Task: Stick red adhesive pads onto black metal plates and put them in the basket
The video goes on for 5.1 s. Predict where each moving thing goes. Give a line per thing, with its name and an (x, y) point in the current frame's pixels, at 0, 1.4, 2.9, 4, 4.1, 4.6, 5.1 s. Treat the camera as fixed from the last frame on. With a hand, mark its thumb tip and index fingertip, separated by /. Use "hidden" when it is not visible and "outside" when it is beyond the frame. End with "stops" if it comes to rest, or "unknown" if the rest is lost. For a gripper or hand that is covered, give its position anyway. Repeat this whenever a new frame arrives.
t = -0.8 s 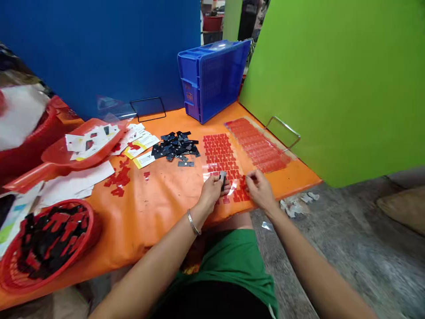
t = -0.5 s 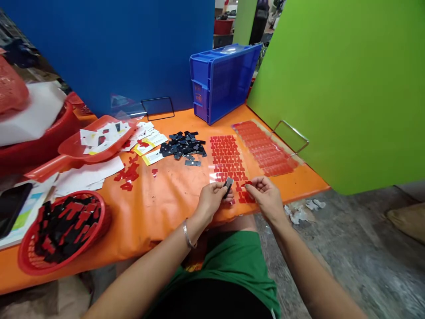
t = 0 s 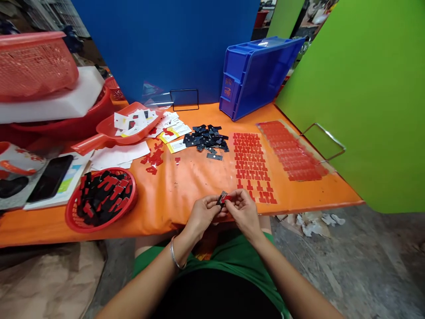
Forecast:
black metal plate: (222, 198) (221, 198) (223, 206) hidden hidden (107, 194) (107, 194)
left hand: (223, 207)/(224, 199) (224, 202)/(225, 200) (224, 202)/(226, 202) (124, 192)/(127, 180) (160, 198)/(167, 190) (183, 190)/(188, 186) (183, 191)/(189, 188)
right hand: (224, 199)/(230, 197) (222, 200)/(227, 199) (222, 195)/(224, 202) (219, 184)/(220, 188) (220, 168)/(219, 172) (218, 160)/(218, 157) (218, 163)/(217, 164)

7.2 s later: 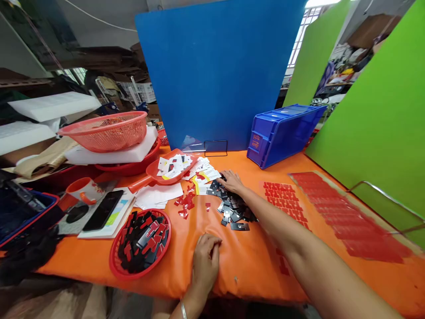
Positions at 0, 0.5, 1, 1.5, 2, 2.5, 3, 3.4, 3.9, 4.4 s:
pile of black metal plates: (232, 204) (231, 213) (235, 207) stops
black metal plate: (240, 227) (240, 227) (240, 226) (245, 231) (241, 259) (252, 270) (277, 267) (307, 259) (300, 256) (289, 259)
left hand: (215, 245)/(223, 242) (215, 244)/(223, 243) (215, 245)/(223, 243) (217, 244)/(223, 242) (247, 261)/(248, 259) (257, 273)/(252, 267) (282, 268)/(278, 267) (306, 260)/(309, 260) (299, 257)/(302, 254) (290, 266)/(290, 257)
right hand: (217, 178)/(219, 174) (219, 195)/(215, 194) (248, 222)/(245, 225) (251, 233)/(248, 230) (272, 262)/(266, 254) (331, 260)/(326, 260) (328, 273)/(324, 273) (327, 272)/(324, 273) (332, 271)/(330, 275) (320, 268)/(326, 270)

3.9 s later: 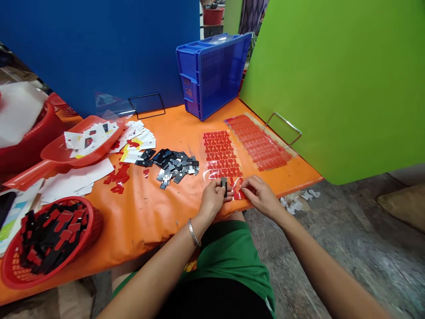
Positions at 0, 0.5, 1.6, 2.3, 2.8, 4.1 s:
black metal plate: (224, 186) (211, 193) (183, 211) (182, 210) (182, 212) (179, 216)
red adhesive pad: (240, 191) (231, 190) (191, 210) (190, 209) (188, 207) (187, 207)
left hand: (225, 187)/(226, 184) (215, 196)/(215, 190) (190, 218)/(193, 207) (190, 216)/(193, 207) (192, 210)/(193, 207) (189, 212)/(194, 210)
right hand: (244, 187)/(243, 190) (230, 190)/(236, 189) (190, 210)/(194, 206) (189, 209)/(193, 206) (191, 205)/(192, 206) (188, 199)/(196, 210)

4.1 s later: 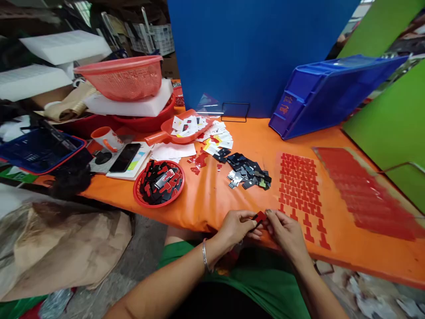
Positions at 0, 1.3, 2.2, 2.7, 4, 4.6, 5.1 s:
black metal plate: hidden hidden (244, 211) (250, 208) (281, 190) (262, 202) (253, 207)
red adhesive pad: hidden hidden hidden hidden (292, 197) (278, 208) (259, 210)
left hand: (267, 222)/(267, 222) (214, 207)/(219, 202) (241, 212)/(243, 211) (252, 210)/(251, 207) (283, 192)/(283, 191) (262, 208)/(264, 201) (254, 216)/(257, 208)
right hand: (266, 210)/(265, 223) (240, 184)/(236, 181) (257, 221)/(249, 208) (324, 224)/(319, 223) (299, 199)/(295, 199) (279, 207)/(284, 209) (258, 209)/(263, 210)

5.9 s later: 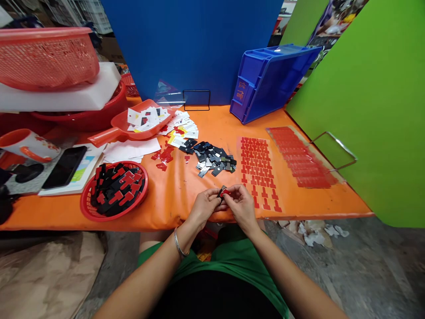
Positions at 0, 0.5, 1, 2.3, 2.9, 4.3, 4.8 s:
black metal plate: hidden hidden hidden hidden hidden (219, 177) (244, 174)
left hand: (224, 200)/(225, 192) (225, 195)/(225, 193) (225, 195)/(225, 193) (121, 175)/(125, 169) (180, 191)/(186, 188) (222, 179)/(218, 179) (248, 174)/(243, 173)
right hand: (224, 193)/(228, 192) (226, 193)/(227, 193) (228, 189)/(228, 190) (221, 192)/(219, 192) (208, 162)/(206, 164) (260, 177)/(258, 177) (263, 176)/(261, 178)

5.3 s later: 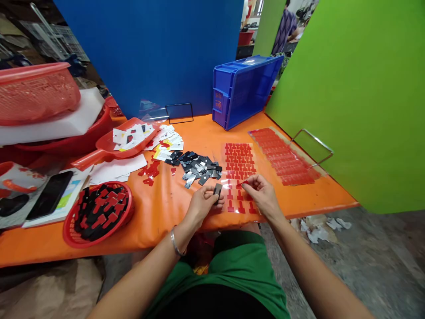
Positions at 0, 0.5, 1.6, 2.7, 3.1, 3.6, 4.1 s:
black metal plate: (217, 191) (204, 203) (204, 203) (204, 204) (204, 203) (200, 206) (79, 208)
red adhesive pad: (244, 183) (208, 204) (209, 202) (206, 202) (206, 201) (201, 202) hidden
left hand: (221, 194)/(217, 190) (208, 210)/(207, 202) (206, 209)/(208, 203) (207, 206)/(207, 202) (206, 206)/(206, 202) (201, 205)/(204, 201) (82, 206)/(88, 199)
right hand: (241, 184)/(247, 184) (207, 203)/(212, 201) (207, 204)/(210, 201) (206, 198)/(210, 200) (205, 197)/(213, 190) (206, 194)/(208, 201) (201, 198)/(204, 203)

